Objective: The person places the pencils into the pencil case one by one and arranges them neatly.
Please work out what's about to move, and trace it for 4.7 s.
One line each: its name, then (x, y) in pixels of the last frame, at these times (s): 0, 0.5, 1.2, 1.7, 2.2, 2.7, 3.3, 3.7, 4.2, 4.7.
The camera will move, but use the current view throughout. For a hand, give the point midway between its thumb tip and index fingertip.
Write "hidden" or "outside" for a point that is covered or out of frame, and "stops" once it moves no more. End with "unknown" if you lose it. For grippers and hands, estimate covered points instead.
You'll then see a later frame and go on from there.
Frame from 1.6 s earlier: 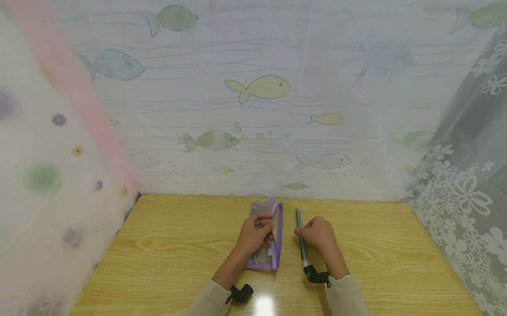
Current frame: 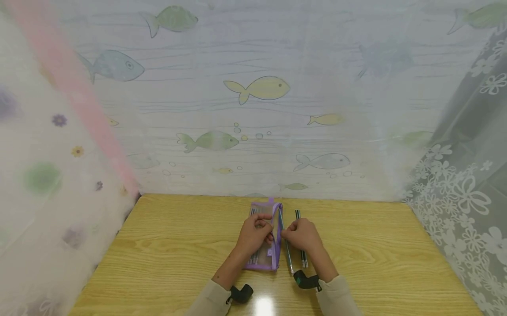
right hand: (284, 236) (280, 234) (278, 231) (277, 230) (277, 229) (275, 230) (278, 229) (286, 226) (296, 226) (300, 227)

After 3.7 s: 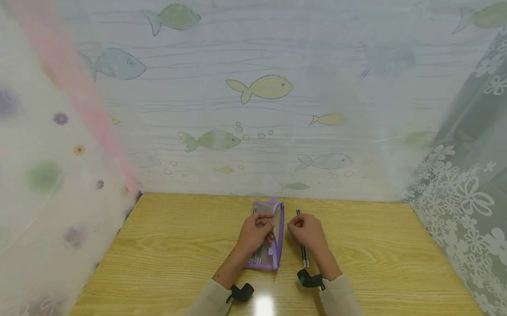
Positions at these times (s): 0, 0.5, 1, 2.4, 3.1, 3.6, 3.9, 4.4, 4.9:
right hand: (288, 226) (297, 226) (302, 227) (303, 234) (306, 234) (308, 235) (307, 235) (302, 235) (300, 234)

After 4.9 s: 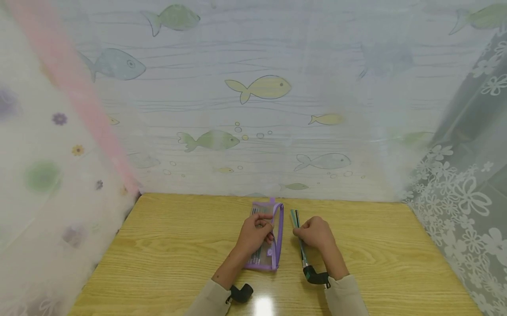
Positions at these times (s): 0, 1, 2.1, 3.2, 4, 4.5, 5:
teal pencil: (299, 239) (291, 239) (283, 237) (279, 235) hidden hidden hidden
right hand: (299, 235) (289, 235) (281, 231) (279, 227) (276, 228) (287, 227) (295, 228)

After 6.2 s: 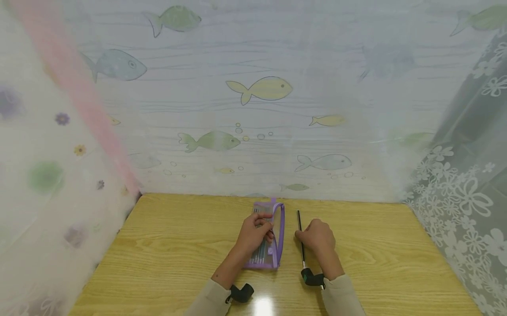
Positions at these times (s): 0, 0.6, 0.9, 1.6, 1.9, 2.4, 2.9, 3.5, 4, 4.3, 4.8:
black pencil: (302, 239) (299, 237) (298, 237) (291, 238) (288, 239) (285, 238) (281, 236) (280, 236) (278, 235) (277, 234) hidden
right hand: (300, 238) (298, 237) (296, 237) (291, 238) (287, 237) (283, 236) (280, 233) (278, 231) stops

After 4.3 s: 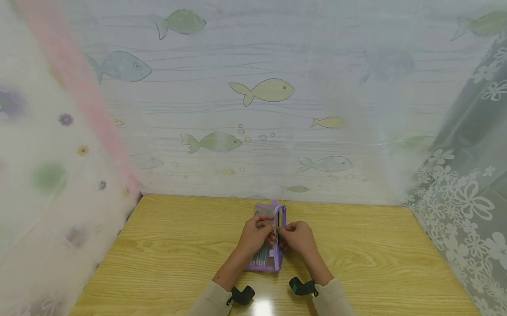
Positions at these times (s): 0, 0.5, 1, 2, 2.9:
right hand: (276, 233) (276, 233) (281, 229) (296, 224) (293, 224)

